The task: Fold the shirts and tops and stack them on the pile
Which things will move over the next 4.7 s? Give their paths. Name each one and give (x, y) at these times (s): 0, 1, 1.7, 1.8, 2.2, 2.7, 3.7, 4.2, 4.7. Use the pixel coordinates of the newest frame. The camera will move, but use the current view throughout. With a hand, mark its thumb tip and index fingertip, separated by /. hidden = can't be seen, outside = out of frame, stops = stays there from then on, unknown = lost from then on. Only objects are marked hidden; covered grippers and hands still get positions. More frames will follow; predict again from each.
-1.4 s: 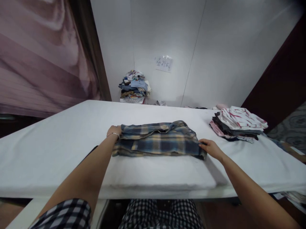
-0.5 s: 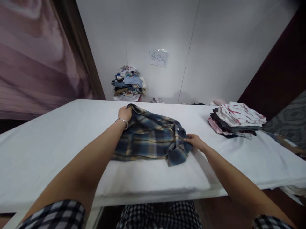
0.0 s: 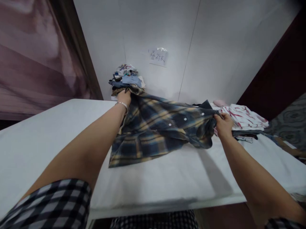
blue and yellow plaid shirt: (153, 137) (162, 134) (164, 141) (163, 140) (164, 144) (163, 139) (160, 145) (160, 152) (157, 143)

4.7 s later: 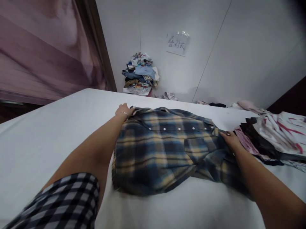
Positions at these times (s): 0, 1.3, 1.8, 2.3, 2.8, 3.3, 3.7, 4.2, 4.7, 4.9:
blue and yellow plaid shirt: (167, 148) hidden (166, 148) (161, 144) (166, 147) (167, 150) (170, 148) (167, 150) (167, 147) (165, 143)

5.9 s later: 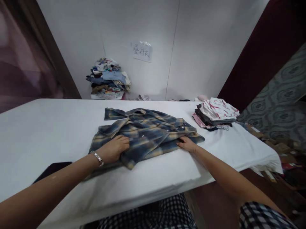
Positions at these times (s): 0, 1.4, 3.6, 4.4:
left hand: (122, 148)/(127, 152) (111, 151)/(115, 145) (145, 134)/(148, 129) (105, 108)/(106, 107)
right hand: (177, 143)/(174, 140) (196, 143)/(199, 147) (174, 125)/(171, 125) (182, 65)/(174, 67)

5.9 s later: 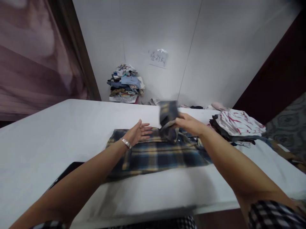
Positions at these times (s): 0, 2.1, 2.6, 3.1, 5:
blue and yellow plaid shirt: (160, 151) (157, 151) (154, 152) (153, 152) (151, 152)
left hand: (141, 120)/(149, 126) (135, 122)/(131, 127) (127, 135)/(126, 134) unknown
right hand: (179, 114)/(172, 111) (184, 130)/(183, 130) (183, 128)/(183, 127) (172, 138)/(172, 133) (192, 133)/(192, 130)

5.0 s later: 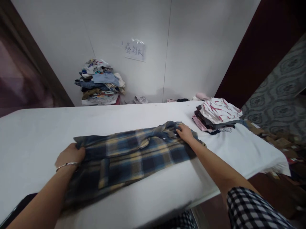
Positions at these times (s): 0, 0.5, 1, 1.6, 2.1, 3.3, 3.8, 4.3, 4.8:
blue and yellow plaid shirt: (136, 158) (140, 158) (142, 156) (142, 155) (140, 154) (153, 152) (168, 152) (166, 150) (165, 149)
left hand: (89, 148)/(83, 148) (89, 152)/(83, 152) (92, 149)/(85, 152) (91, 150)/(85, 152) (83, 150)/(80, 151) (92, 160)/(88, 158) (133, 132)/(134, 130) (127, 144)/(121, 145) (119, 146)/(117, 147)
right hand: (178, 129)/(178, 126) (188, 129)/(189, 129) (156, 128)/(156, 120) (147, 140)/(149, 134) (159, 137)/(156, 137) (137, 157)/(139, 146) (158, 136)/(158, 131) (150, 138)/(150, 133) (141, 130)/(140, 123)

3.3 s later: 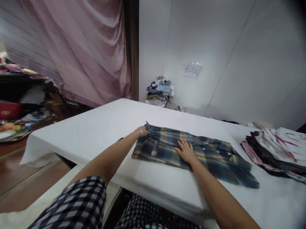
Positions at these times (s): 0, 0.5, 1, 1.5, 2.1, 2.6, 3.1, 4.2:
blue and yellow plaid shirt: (189, 151) (204, 157) (202, 155) (201, 154) (199, 153) (183, 147) (180, 147) (181, 150)
left hand: (150, 134)/(148, 132) (181, 127)/(180, 126) (172, 135)/(166, 134) (167, 133)/(163, 134) (170, 139)/(166, 134) (158, 132)/(154, 127) (156, 135)/(154, 131) (157, 135)/(154, 131)
right hand: (176, 148)/(178, 142) (198, 140)/(198, 137) (189, 138)/(190, 136) (185, 129)/(184, 123) (173, 139)/(176, 134) (191, 148)/(190, 142) (215, 139)/(211, 137) (206, 139)/(205, 134)

